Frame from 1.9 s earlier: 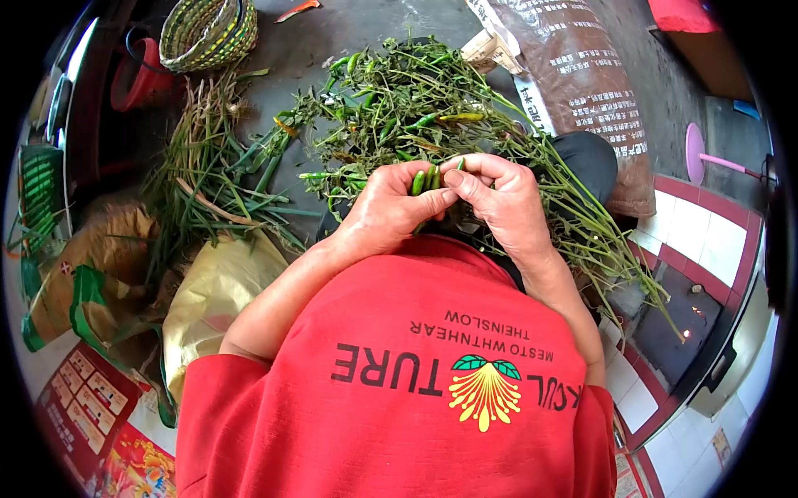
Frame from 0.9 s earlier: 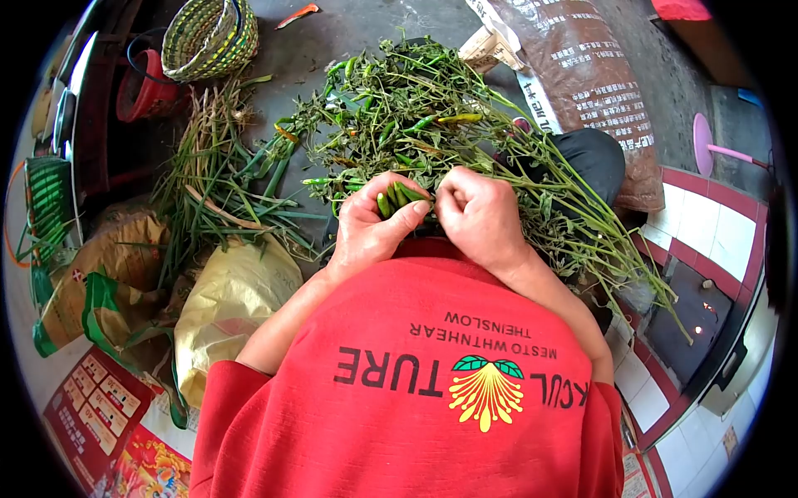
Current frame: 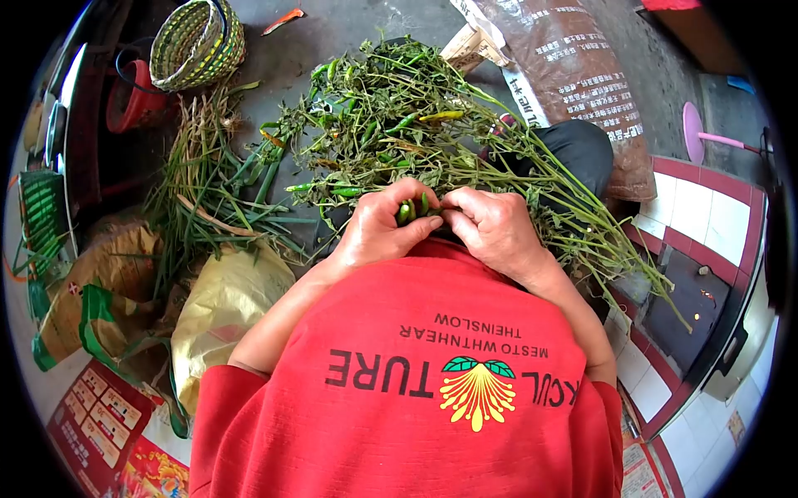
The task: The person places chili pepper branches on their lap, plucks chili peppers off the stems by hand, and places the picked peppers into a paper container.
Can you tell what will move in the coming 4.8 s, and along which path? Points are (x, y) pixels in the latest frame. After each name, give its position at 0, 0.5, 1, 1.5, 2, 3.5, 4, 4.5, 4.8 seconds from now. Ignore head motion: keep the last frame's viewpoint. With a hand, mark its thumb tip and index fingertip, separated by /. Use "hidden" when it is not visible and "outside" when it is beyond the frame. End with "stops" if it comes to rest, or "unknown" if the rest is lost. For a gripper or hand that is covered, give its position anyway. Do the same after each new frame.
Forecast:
bundle of chili pepper branches: (414, 128) (414, 128) (414, 128) (414, 128) (414, 128) (468, 148) (440, 147) (429, 156) (428, 152)
handful of green chili peppers: (409, 209) (381, 178) (477, 21) (489, 16) (507, 32) hidden hidden hidden hidden
green chili pepper: (425, 203) (418, 186) (561, 61) hidden hidden hidden hidden hidden hidden
small bunch of green chili peppers: hidden hidden hidden hidden hidden (386, 65) (372, 66) (358, 67) (351, 69)
left hand: (436, 219)/(431, 203) (406, 169)/(402, 177) (495, 1)/(497, 18) (501, 15)/(496, 16) (506, 35)/(505, 36) (381, 80)/(387, 74) (393, 53)/(390, 64) (354, 63)/(355, 70) (354, 69)/(353, 69)
right hand: (448, 214)/(454, 207) (457, 212)/(460, 206) (573, 54)/(561, 46) (520, 24)/(511, 18) (516, 43)/(510, 44) (567, 145)/(552, 102) (419, 64)/(418, 55) (377, 73)/(382, 74) (399, 51)/(402, 60)

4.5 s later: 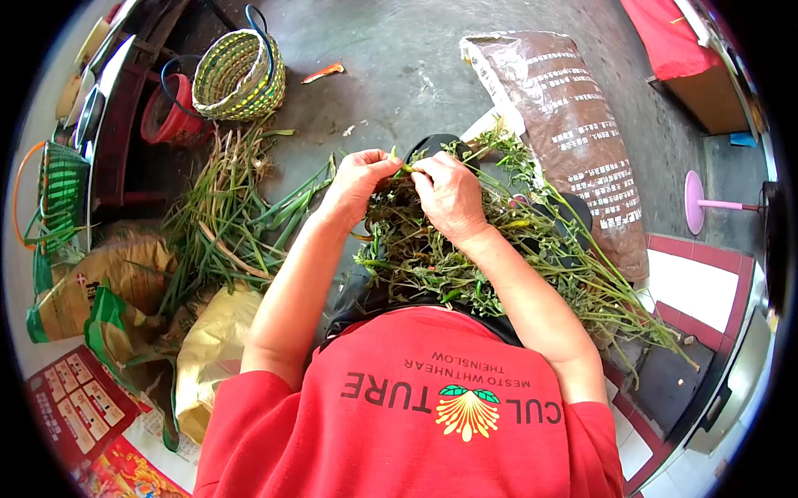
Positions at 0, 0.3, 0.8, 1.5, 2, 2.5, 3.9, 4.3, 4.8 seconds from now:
bundle of chili pepper branches: (449, 247) (449, 242) (444, 243) (460, 250) (481, 246) (493, 248) (469, 247) (471, 242) (473, 242)
small bunch of green chili peppers: (401, 163) (396, 166) hidden hidden (367, 150) hidden (378, 192) (409, 216) (413, 243)
left hand: (398, 159)/(398, 164) (399, 167)/(397, 166) (400, 170)/(400, 166) (416, 169)/(417, 164) (360, 143)/(373, 129) (504, 170)/(486, 164) (374, 169)/(383, 181) (415, 202)/(426, 204) (435, 207)/(439, 224)
right hand: (418, 174)/(421, 174) (437, 152)/(439, 160) (428, 173)/(426, 165) (434, 166)/(435, 168) (528, 151)/(529, 126) (522, 168)/(519, 166) (516, 171)/(519, 163) (488, 211)/(494, 204) (499, 203)/(503, 204)

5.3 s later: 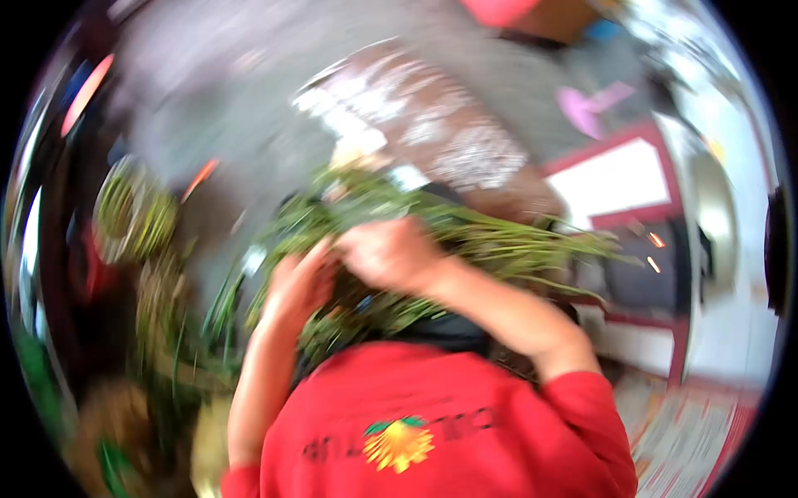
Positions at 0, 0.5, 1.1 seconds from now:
bundle of chili pepper branches: (405, 230) (403, 265) (367, 275)
left hand: (324, 243)/(330, 264) (320, 242)/(321, 254) (339, 262)/(334, 272)

